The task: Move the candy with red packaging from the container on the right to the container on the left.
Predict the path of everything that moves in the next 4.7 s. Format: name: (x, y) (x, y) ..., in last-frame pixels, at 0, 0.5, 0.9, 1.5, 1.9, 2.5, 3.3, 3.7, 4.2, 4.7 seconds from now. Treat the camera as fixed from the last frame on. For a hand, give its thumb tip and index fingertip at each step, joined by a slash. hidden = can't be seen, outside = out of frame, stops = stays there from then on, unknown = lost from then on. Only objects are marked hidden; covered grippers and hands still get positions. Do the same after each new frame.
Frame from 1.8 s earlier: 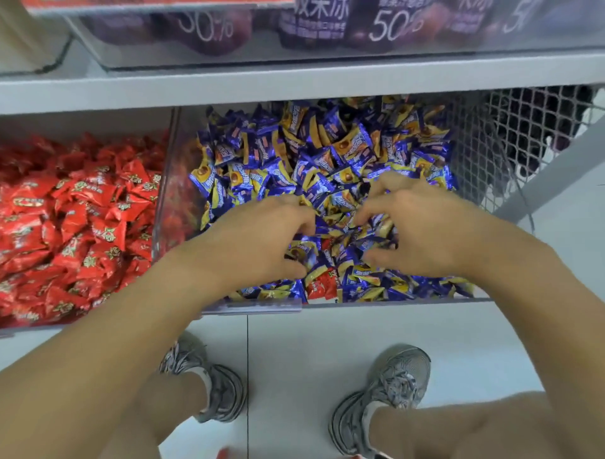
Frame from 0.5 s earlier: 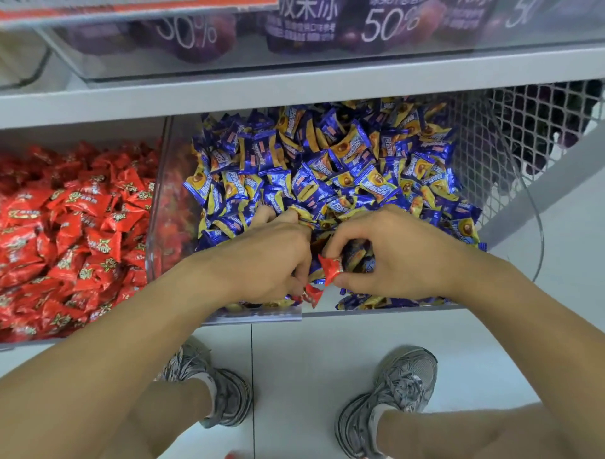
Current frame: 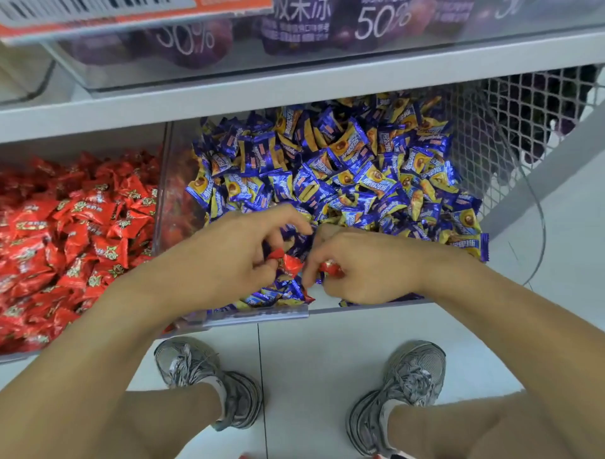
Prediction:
red wrapped candy: (331, 269) (310, 241) (330, 202) hidden hidden hidden hidden hidden hidden hidden
red wrapped candy: (287, 263) (268, 254) (296, 214) (276, 233) (274, 228) (270, 221) hidden hidden hidden hidden
red wrapped candy: (307, 296) (302, 289) (338, 232) hidden hidden hidden hidden hidden hidden hidden
red wrapped candy: hidden hidden hidden (317, 255) (320, 245) (326, 228) hidden hidden hidden hidden
left hand: (278, 264)/(310, 248) (294, 264)/(285, 267) (330, 213)/(326, 219) (271, 221)/(285, 227) (282, 233)/(273, 242) (301, 231)/(307, 213) (25, 232)/(22, 191) (237, 266)/(246, 245) (276, 301)/(294, 213) (282, 271)/(297, 217)
right hand: (323, 281)/(303, 288) (301, 299)/(298, 288) (304, 250)/(299, 209) (328, 261)/(326, 242) (314, 258)/(315, 247) (321, 206)/(332, 220) (188, 287)/(192, 233) (266, 254)/(247, 229) (341, 282)/(318, 210) (320, 288)/(291, 214)

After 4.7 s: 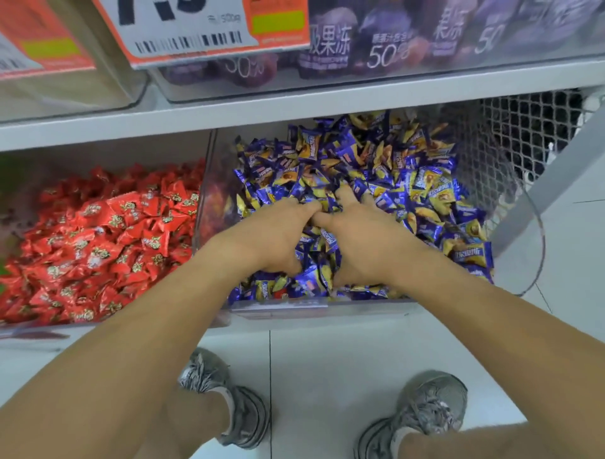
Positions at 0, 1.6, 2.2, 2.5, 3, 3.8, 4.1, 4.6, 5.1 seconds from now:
red wrapped candy: hidden hidden (368, 217) (368, 217) (394, 218) (300, 214) (191, 239) (164, 260) (234, 239)
left hand: (299, 271)/(315, 222) (244, 226)/(266, 229) (332, 271)/(327, 200) (353, 275)/(341, 226) (398, 289)/(387, 250) (322, 227)/(324, 219) (222, 240)/(231, 239) (206, 260)/(207, 260) (260, 243)/(262, 243)
right hand: (335, 289)/(310, 221) (280, 296)/(253, 289) (349, 241)/(340, 204) (380, 237)/(362, 169) (402, 218)/(403, 185) (316, 258)/(312, 215) (279, 287)/(248, 242) (280, 293)/(257, 263) (329, 214)/(322, 185)

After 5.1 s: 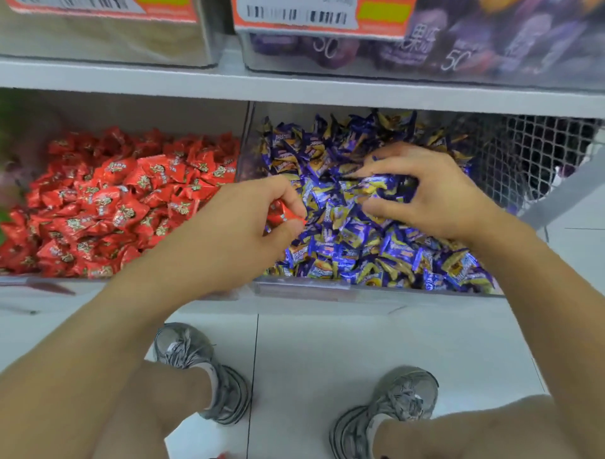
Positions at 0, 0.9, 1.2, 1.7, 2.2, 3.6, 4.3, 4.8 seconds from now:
red wrapped candy: (282, 214) hidden hidden hidden (302, 219) hidden hidden hidden
red wrapped candy: hidden (309, 243) (309, 243) (317, 232) (327, 218) hidden hidden hidden
left hand: (302, 222)/(305, 221) (278, 223)/(291, 220) (288, 244)/(296, 237) (311, 255)/(298, 233) (335, 226)/(321, 230) (408, 257)/(422, 204) (354, 236)/(350, 202) (353, 254)/(358, 212)
right hand: (360, 204)/(355, 176) (333, 252)/(326, 228) (335, 249)/(338, 247) (337, 239)/(329, 222) (334, 219)/(325, 211) (402, 276)/(408, 201) (396, 270)/(404, 187) (400, 266)/(377, 220)

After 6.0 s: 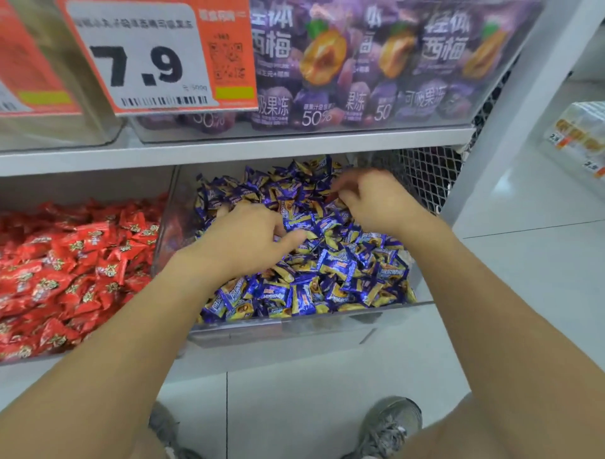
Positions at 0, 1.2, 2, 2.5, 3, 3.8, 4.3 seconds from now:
red wrapped candy: hidden (335, 205) (253, 207) (242, 209) (280, 206) (293, 244) (293, 244)
left hand: (305, 232)/(280, 241) (326, 240)/(326, 240) (260, 217)/(251, 228) (257, 207)/(239, 241) (282, 207)/(277, 216) (319, 257)/(299, 233) (315, 254)/(293, 244)
right hand: (343, 192)/(334, 190) (335, 199)/(343, 203) (256, 209)/(263, 178) (296, 244)/(282, 229) (289, 220)/(290, 200) (347, 212)/(334, 207) (318, 199)/(318, 187)

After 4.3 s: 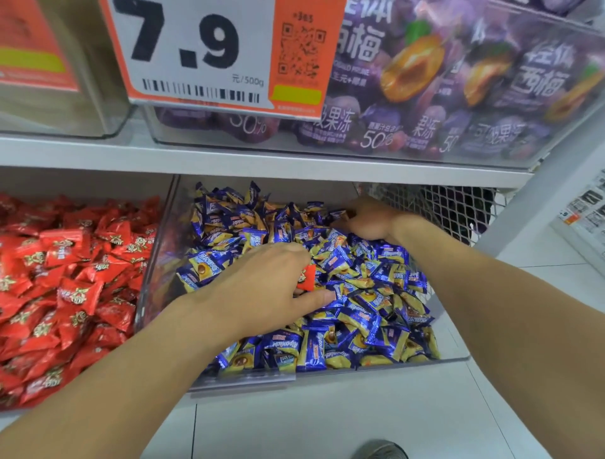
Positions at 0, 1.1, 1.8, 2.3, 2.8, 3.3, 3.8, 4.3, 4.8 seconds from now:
red wrapped candy: (306, 277) (309, 267) (81, 255) hidden hidden hidden hidden hidden hidden
red wrapped candy: hidden (321, 215) (195, 265) hidden hidden hidden hidden hidden hidden
left hand: (336, 294)/(302, 274) (341, 282)/(308, 264) (115, 270)/(106, 249) outside (296, 340)/(296, 283) (278, 252)/(272, 203) (283, 291)/(292, 232) (318, 337)/(300, 293) (302, 341)/(293, 299)
right hand: (328, 224)/(327, 210) (318, 217)/(323, 218) (185, 291)/(193, 262) (172, 273)/(154, 251) (299, 318)/(304, 261) (361, 261)/(363, 223) (314, 310)/(300, 262) (212, 262)/(197, 229) (282, 255)/(271, 253)

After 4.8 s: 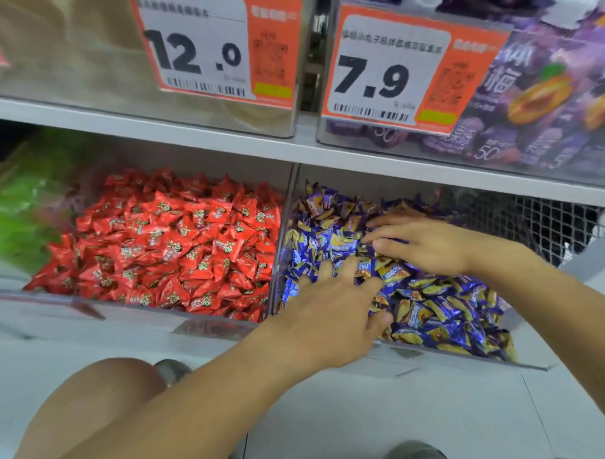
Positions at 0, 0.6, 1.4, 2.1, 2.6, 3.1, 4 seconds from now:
clear bin of blue candies: (402, 279) (402, 279) (412, 272) (397, 253) (405, 252) stops
clear bin of red candies: (165, 246) (165, 246) (165, 246) (165, 246) (172, 241) (173, 233) (178, 218)
left hand: (386, 313)/(378, 281) (372, 296)/(359, 239) (371, 335)/(358, 318) (362, 300)/(354, 286) (252, 300)/(256, 291) (150, 310)/(150, 306) (168, 277)/(166, 269)
right hand: (372, 242)/(359, 240) (360, 278)/(361, 241) (456, 342)/(466, 344) (444, 312)/(450, 310) (286, 338)/(280, 319) (187, 315)/(192, 295) (210, 301)/(209, 273)

